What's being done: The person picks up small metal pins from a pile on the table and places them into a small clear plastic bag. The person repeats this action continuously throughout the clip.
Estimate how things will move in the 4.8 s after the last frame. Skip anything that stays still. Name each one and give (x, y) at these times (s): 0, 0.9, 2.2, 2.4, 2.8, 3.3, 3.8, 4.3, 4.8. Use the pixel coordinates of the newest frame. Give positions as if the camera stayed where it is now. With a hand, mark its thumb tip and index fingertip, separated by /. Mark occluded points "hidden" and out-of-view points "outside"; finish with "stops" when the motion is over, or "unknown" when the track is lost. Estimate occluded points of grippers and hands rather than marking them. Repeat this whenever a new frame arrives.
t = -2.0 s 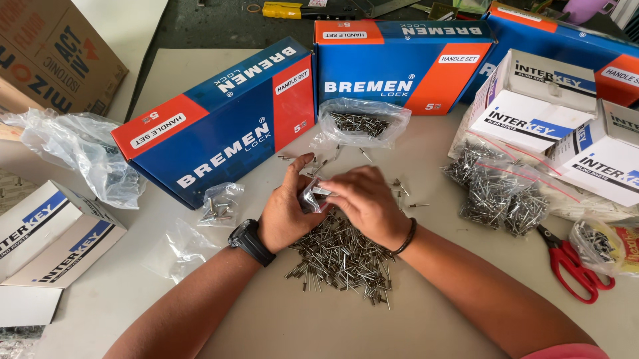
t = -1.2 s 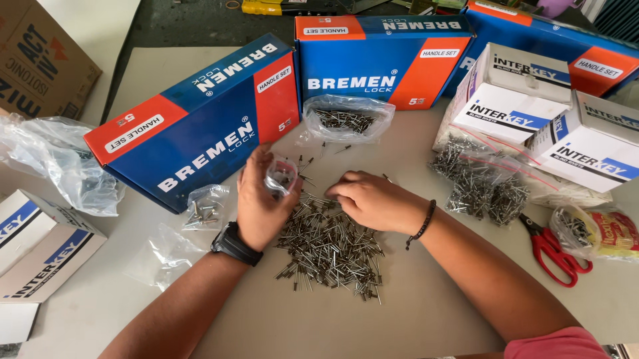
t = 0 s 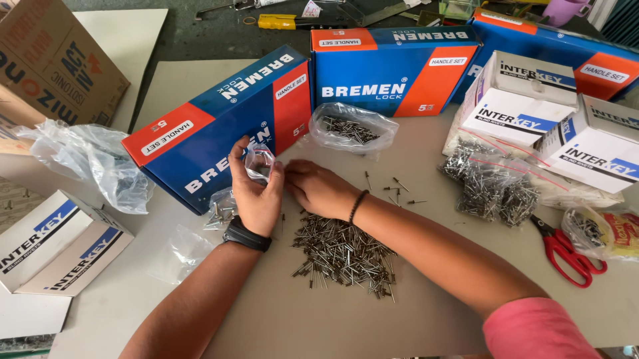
small clear zip bag: (260, 164) (321, 192) (323, 194) (325, 198) (322, 203) (320, 200) (324, 200) (330, 204) (322, 198)
metal pin: hidden hidden (342, 202) (344, 179) hidden hidden hidden hidden hidden
left hand: (276, 162)/(245, 138) (331, 210)/(326, 164) (342, 212)/(328, 167) (339, 215)/(331, 189) (337, 218)/(327, 193) (338, 214)/(320, 189) (341, 216)/(332, 184) (344, 216)/(333, 192) (340, 209)/(328, 188)
right hand: (286, 185)/(281, 179) (341, 205)/(331, 189) (348, 204)/(345, 197) (356, 189)/(355, 182) (336, 210)/(335, 205) (348, 206)/(356, 183) (353, 193)/(350, 187) (357, 191)/(355, 185) (352, 200)/(352, 192)

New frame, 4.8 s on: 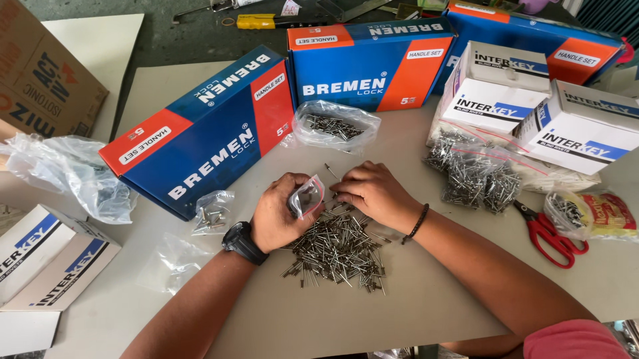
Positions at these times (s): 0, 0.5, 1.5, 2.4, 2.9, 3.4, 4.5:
left hand: (324, 208)/(311, 187) (320, 208)/(310, 194) (328, 217)/(314, 200) (325, 205)/(308, 181) (324, 208)/(310, 182) (331, 213)/(315, 189) (326, 211)/(315, 193)
right hand: (336, 197)/(336, 190) (345, 202)/(345, 204) (345, 184)/(335, 172) (337, 192)/(333, 191) (338, 191)/(336, 185) (343, 189)/(344, 179) (334, 207)/(336, 205)

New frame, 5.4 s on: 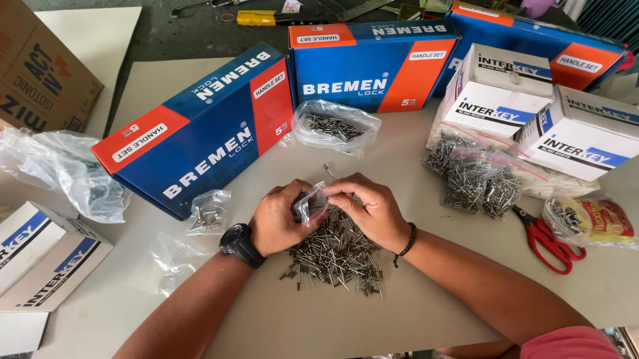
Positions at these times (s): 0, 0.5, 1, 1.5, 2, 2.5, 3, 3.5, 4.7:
small clear zip bag: (310, 204) (289, 180) (300, 193) (308, 200) (307, 202) (307, 206) (309, 201) (311, 207) (312, 206)
left hand: (330, 215)/(316, 195) (306, 185)/(288, 177) (316, 202)/(306, 191) (319, 211)/(309, 195) (324, 213)/(312, 198) (325, 218)/(314, 197) (325, 212)/(313, 192) (327, 221)/(317, 204) (326, 221)/(320, 195)
right hand: (334, 197)/(326, 187) (327, 187)/(318, 174) (331, 211)/(327, 207) (339, 190)/(333, 184) (342, 186)/(337, 181) (324, 202)/(317, 194) (356, 226)/(353, 194) (352, 201)/(351, 201) (347, 186)/(339, 170)

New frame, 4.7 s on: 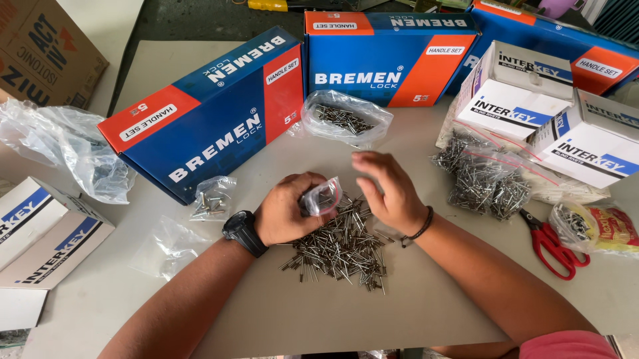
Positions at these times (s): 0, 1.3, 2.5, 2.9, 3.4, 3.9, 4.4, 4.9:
small clear zip bag: (321, 197) (318, 185) (320, 194) (320, 194) (320, 202) (316, 189) (320, 195) (321, 197)
left hand: (335, 214)/(330, 187) (323, 202)/(315, 171) (333, 211)/(324, 180) (332, 211)/(324, 180) (339, 217)/(330, 184) (331, 200)/(318, 180) (333, 211)/(323, 196) (338, 214)/(327, 194)
right hand: (359, 178)/(352, 162) (370, 161)/(370, 157) (350, 208)/(350, 204) (359, 182)/(355, 182) (339, 194)/(331, 183) (352, 184)/(349, 178) (349, 200)/(349, 197) (357, 175)/(355, 168)

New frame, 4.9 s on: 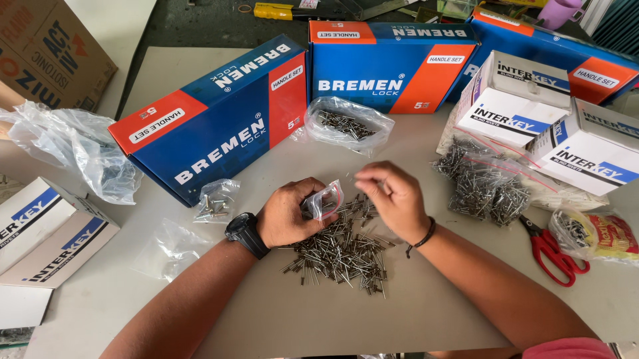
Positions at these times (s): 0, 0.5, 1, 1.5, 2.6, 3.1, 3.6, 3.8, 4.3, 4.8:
left hand: (339, 218)/(328, 198) (337, 212)/(325, 193) (337, 212)/(325, 194) (336, 210)/(325, 193) (341, 214)/(330, 189) stops
right hand: (358, 180)/(356, 172) (357, 207)/(357, 178) (346, 202)/(339, 193) (340, 215)/(340, 209) (348, 186)/(346, 170) (342, 200)/(340, 196) (365, 169)/(366, 162) (349, 187)/(340, 173) (333, 223)/(337, 211) (353, 180)/(350, 174)

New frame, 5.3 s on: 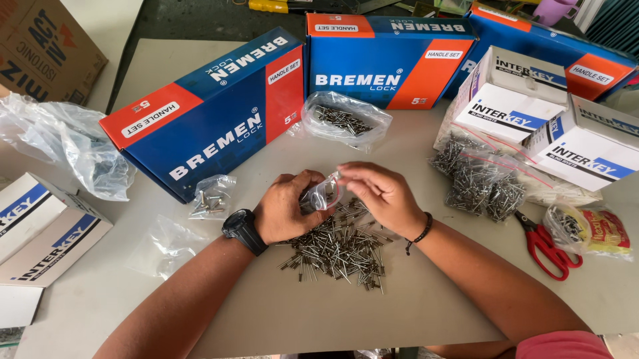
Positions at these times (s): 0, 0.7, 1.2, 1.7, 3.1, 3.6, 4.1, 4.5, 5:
small clear zip bag: (321, 193) (320, 192) (321, 192) (321, 193) (320, 191) (321, 191) (321, 193) (286, 174) (315, 190)
metal pin: hidden hidden (353, 179) (362, 165) hidden hidden hidden hidden hidden
metal pin: hidden hidden hidden hidden (345, 201) (346, 184) hidden hidden hidden
left hand: (335, 208)/(326, 182) (332, 207)/(325, 181) (334, 207)/(326, 182) (335, 208)/(326, 180) (330, 207)/(326, 185) (331, 207)/(327, 185) (333, 209)/(326, 184) (307, 181)/(292, 166) (331, 204)/(322, 169)
right hand: (349, 186)/(339, 175) (346, 211)/(340, 204) (351, 187)/(349, 181) (356, 169)/(351, 160) (350, 203)/(343, 201) (353, 189)/(346, 190) (356, 171)/(350, 161) (341, 217)/(342, 214) (344, 219)/(346, 215)

